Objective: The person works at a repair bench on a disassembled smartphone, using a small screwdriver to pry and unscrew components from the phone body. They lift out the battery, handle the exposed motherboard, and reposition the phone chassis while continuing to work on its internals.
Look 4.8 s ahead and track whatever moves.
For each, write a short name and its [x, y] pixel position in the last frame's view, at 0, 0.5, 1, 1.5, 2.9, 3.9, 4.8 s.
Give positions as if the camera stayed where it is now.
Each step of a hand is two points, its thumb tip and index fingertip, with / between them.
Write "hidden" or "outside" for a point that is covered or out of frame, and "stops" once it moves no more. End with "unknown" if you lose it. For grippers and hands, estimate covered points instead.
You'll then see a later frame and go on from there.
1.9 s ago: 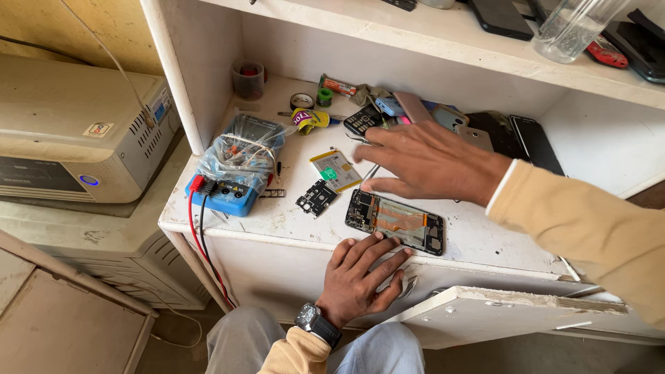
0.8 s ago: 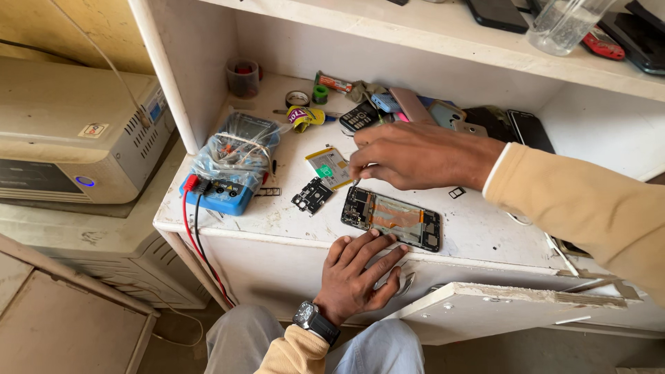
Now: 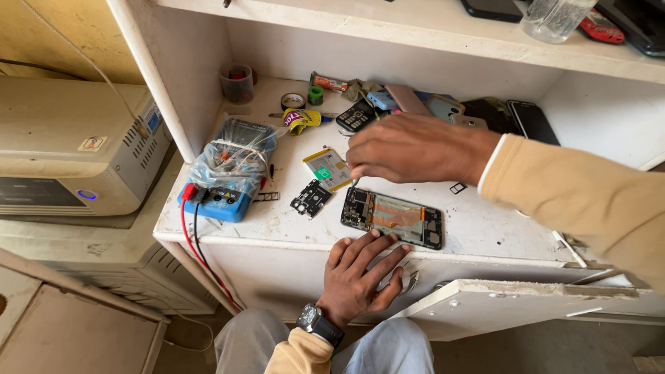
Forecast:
small silver screwdriver: [356, 180] [362, 172] [361, 168] [367, 163] [386, 154] [483, 192] [482, 185]
left hand: [396, 268]/[405, 246] [396, 268]/[406, 245] [396, 270]/[406, 245] [395, 270]/[405, 245] [390, 267]/[398, 245] [382, 268]/[389, 247] [386, 267]/[394, 245]
right hand: [352, 181]/[356, 168] [362, 183]/[364, 172] [358, 186]/[345, 161] [356, 175]/[361, 154] [386, 158]/[387, 157] [500, 177]/[487, 191] [502, 170]/[488, 181]

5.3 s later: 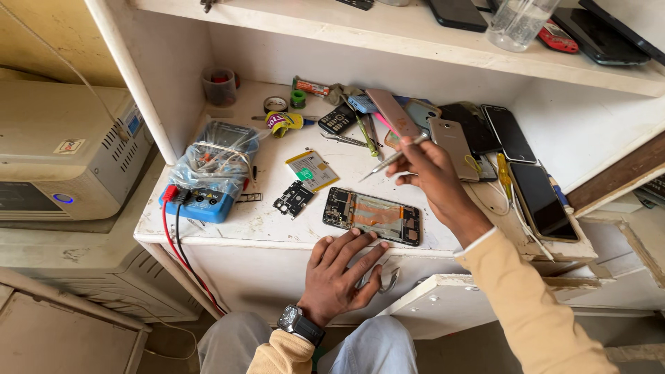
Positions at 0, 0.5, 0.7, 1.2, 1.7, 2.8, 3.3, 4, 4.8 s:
small silver screwdriver: [394, 158] [368, 160] [367, 160] [366, 160] [358, 157] [344, 175] [342, 163] [340, 169] [344, 174]
right hand: [408, 142]/[396, 152] [375, 145]/[367, 158] [372, 146]/[365, 159] [370, 145]/[363, 158] [355, 147]/[359, 157] [340, 174]/[345, 156] [329, 176]/[338, 154] [341, 171]/[341, 160] [342, 177]/[360, 159]

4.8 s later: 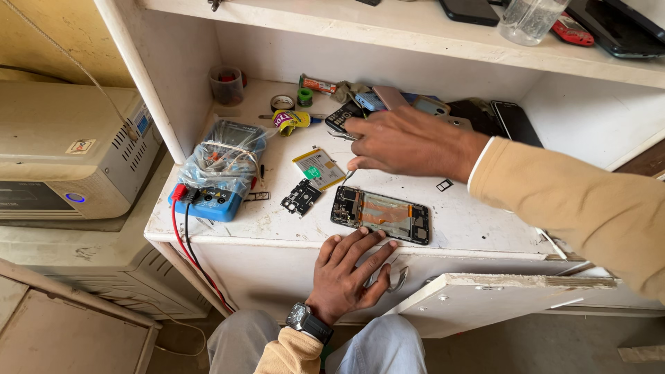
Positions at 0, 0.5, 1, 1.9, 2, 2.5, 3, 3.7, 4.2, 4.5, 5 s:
small silver screwdriver: [351, 172] [346, 173] [346, 178] [347, 173] [349, 173] [343, 178] [415, 148] [477, 190] [465, 199] [469, 203] [471, 203]
right hand: [350, 175]/[367, 157] [345, 171]/[360, 157] [345, 176]/[366, 164] [343, 172]/[367, 157] [347, 169]/[377, 155] [342, 175]/[352, 165] [413, 152]/[411, 148] [480, 200]/[474, 188] [474, 196]/[458, 197] [473, 197]/[459, 205] [475, 196]/[462, 203]

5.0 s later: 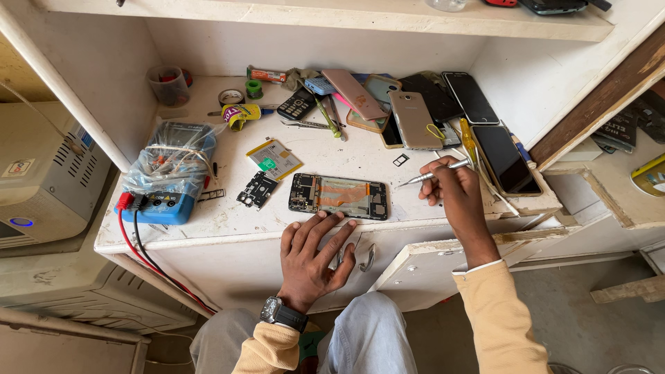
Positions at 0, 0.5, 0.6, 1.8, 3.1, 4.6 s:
small silver screwdriver: [432, 175] [435, 161] [422, 155] [341, 161] [340, 161] [358, 163]
left hand: [348, 245]/[353, 222] [352, 244]/[356, 221] [353, 243]/[357, 220] [356, 246]/[362, 221] [357, 247]/[363, 220] [305, 188]/[305, 182]
right hand: [436, 167]/[425, 175] [442, 154]/[430, 159] [432, 150]/[419, 153] [345, 157]/[337, 160] [343, 158]/[337, 160] [359, 161]/[354, 162]

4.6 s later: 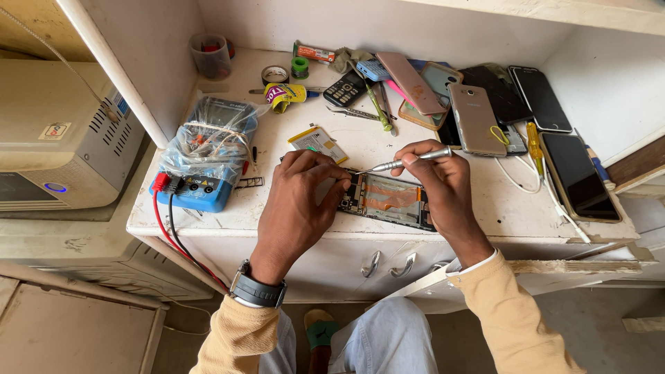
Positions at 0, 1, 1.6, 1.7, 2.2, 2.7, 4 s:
small silver screwdriver: [405, 162] [398, 167] [397, 168] [404, 162] [406, 155] [402, 156] [371, 142]
left hand: [345, 185]/[346, 177] [344, 184]/[344, 177] [344, 184]/[346, 173] [349, 186]/[347, 168] [331, 177]/[340, 159] [330, 177]/[339, 160] [367, 167]/[364, 159]
right hand: [407, 160]/[400, 161] [399, 167]/[392, 169] [395, 168]/[391, 169] [405, 159]/[398, 161] [402, 150]/[400, 156] [394, 154]/[393, 159] [379, 151]/[370, 124]

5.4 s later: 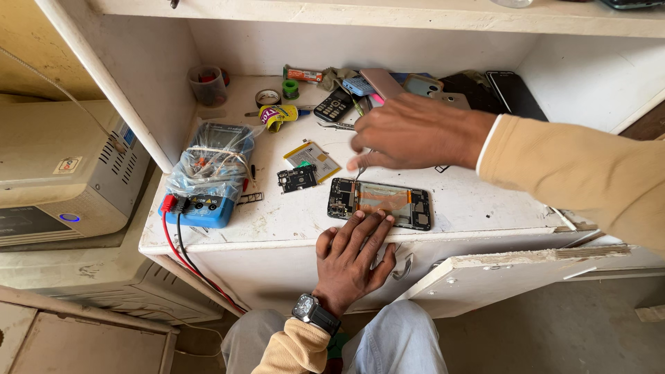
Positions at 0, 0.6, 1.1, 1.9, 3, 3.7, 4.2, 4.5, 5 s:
right hand: [357, 171]/[371, 151] [359, 169]/[351, 149] [361, 172]/[370, 157] [365, 171]/[366, 162] [362, 173]/[365, 167] [358, 165]/[363, 162] [367, 161]/[359, 164] [360, 176]/[373, 157] [363, 163]/[364, 169]

